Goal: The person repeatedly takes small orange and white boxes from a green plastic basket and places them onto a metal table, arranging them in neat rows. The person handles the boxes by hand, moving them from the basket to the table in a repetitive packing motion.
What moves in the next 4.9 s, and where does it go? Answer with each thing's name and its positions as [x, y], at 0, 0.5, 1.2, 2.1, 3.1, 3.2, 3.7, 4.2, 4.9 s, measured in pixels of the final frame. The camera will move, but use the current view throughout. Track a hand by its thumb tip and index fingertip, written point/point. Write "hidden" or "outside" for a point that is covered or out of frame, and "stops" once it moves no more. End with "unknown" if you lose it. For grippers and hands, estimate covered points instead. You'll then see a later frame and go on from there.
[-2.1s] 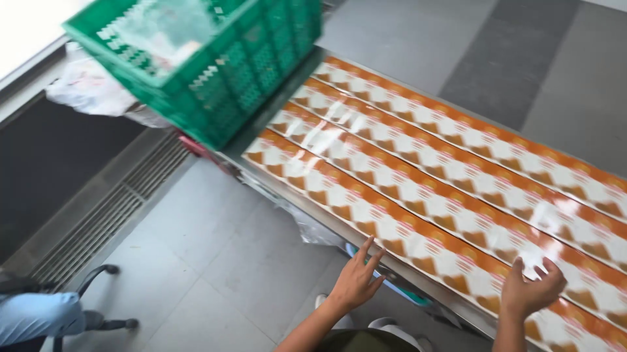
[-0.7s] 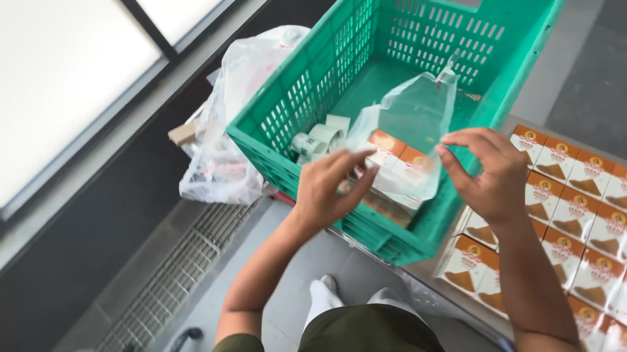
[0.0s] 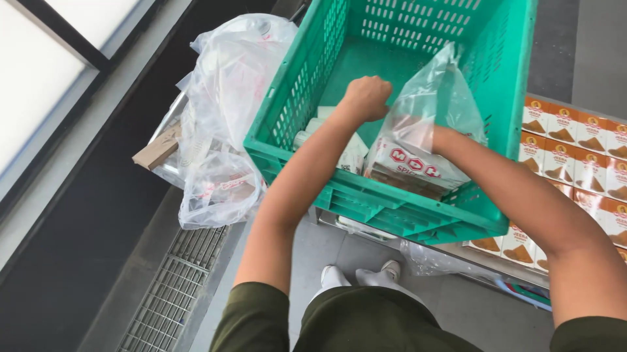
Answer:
orange and white jeera powder box: hidden [426, 120] [590, 153] outside outside outside outside outside outside
clear plastic MDH spices bag: [423, 132] [434, 128] [412, 116] stops
left hand: [379, 106]/[378, 100] [393, 78]/[391, 76] [479, 128]/[478, 104] outside outside outside outside outside outside
right hand: [399, 137]/[402, 136] [415, 142]/[416, 117] [527, 206]/outside outside outside outside outside outside outside

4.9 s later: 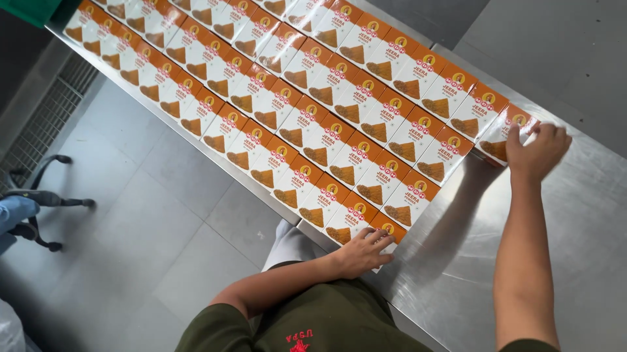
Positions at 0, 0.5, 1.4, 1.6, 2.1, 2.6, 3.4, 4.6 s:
orange and white jeera powder box: [507, 134] [486, 106] [481, 101] [485, 99] [511, 136] stops
left hand: [376, 268]/[391, 257] [377, 262]/[392, 255] [378, 260]/[389, 250] [381, 262]/[391, 250] [344, 260]/[361, 239] [184, 225]/[177, 204] [40, 118]/[25, 101] outside
right hand: [517, 135]/[530, 138] [480, 94]/[498, 88] [478, 86]/[498, 79] [480, 85]/[497, 79] [473, 104]/[491, 97] [244, 134]/[260, 126] outside outside

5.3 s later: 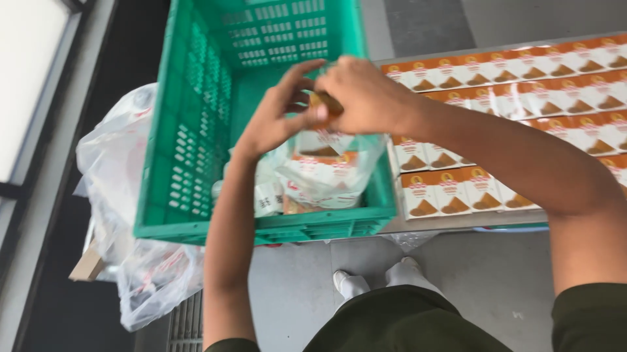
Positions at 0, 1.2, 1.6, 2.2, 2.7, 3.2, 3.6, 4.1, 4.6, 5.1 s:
orange and white jeera powder box: [323, 122] outside outside outside outside outside outside outside outside outside
left hand: [327, 113]/[323, 70] [538, 237]/[524, 217] [608, 191]/[590, 183] outside outside outside outside outside outside outside

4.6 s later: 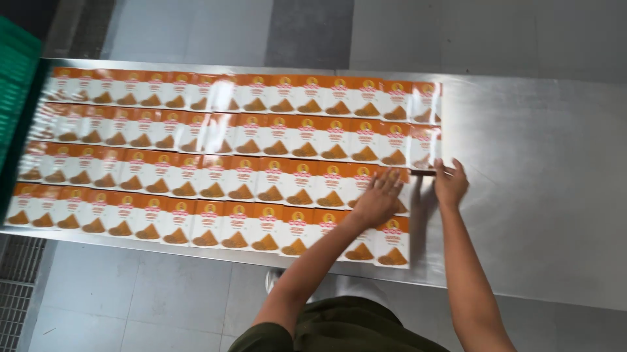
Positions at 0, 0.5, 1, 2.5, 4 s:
orange and white jeera powder box: hidden hidden hidden [14, 155] outside
clear plastic MDH spices bag: hidden outside outside [6, 157] outside
left hand: [397, 206]/[399, 181] [238, 304]/[232, 281] [109, 298]/[90, 283] [51, 150]/[65, 140] outside
right hand: [436, 161]/[452, 160] [294, 234]/[312, 219] [110, 259]/[113, 237] [17, 159]/[26, 156] outside

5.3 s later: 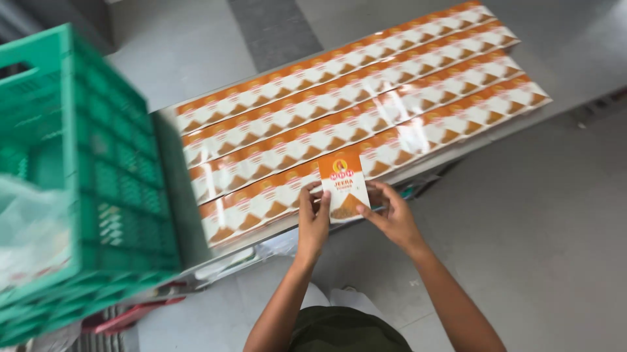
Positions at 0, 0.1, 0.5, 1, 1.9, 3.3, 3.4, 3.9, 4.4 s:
orange and white jeera powder box: [344, 186] [383, 184] [462, 143] [515, 74] [496, 40] [513, 36] [513, 36] hidden hidden
left hand: [326, 193]/[321, 183] [355, 194]/[350, 184] [419, 171]/[413, 164] [469, 110]/[460, 106] [469, 94]/[454, 83] [475, 125]/[462, 114] [461, 143]/[449, 133] [390, 193]/[375, 187] [286, 184]/[272, 179]
right hand: [358, 208]/[363, 185] [386, 209]/[389, 189] [445, 183]/[448, 170] [495, 125]/[496, 117] [479, 73]/[483, 77] [475, 89]/[490, 76] [465, 100]/[479, 86] [387, 142]/[391, 122] [294, 135]/[293, 117]

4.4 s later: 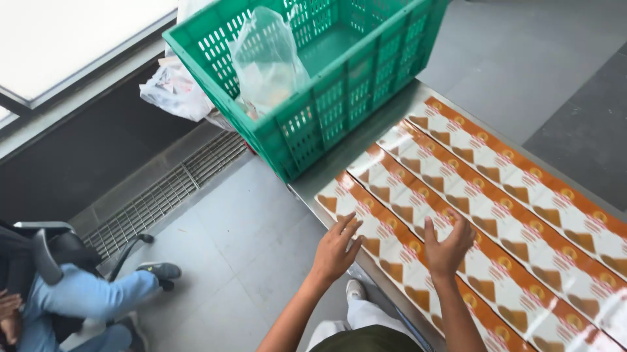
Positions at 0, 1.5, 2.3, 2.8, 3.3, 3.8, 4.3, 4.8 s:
orange and white jeera powder box: hidden hidden [308, 95] [291, 44] [323, 32] [345, 113] [362, 200] outside
clear plastic MDH spices bag: [266, 64] [304, 117] [276, 63] [287, 67] outside outside outside hidden
left hand: [361, 240]/[360, 224] [342, 153]/[351, 147] [278, 82]/[300, 69] [294, 39]/[305, 33] outside [267, 5]/[253, 10] [256, 78]/[258, 67] outside
right hand: [426, 221]/[448, 211] [309, 111]/[312, 110] [310, 101]/[319, 94] [292, 59]/[296, 35] [323, 39]/[346, 30] [345, 119]/[366, 117] [366, 210]/[393, 216] outside

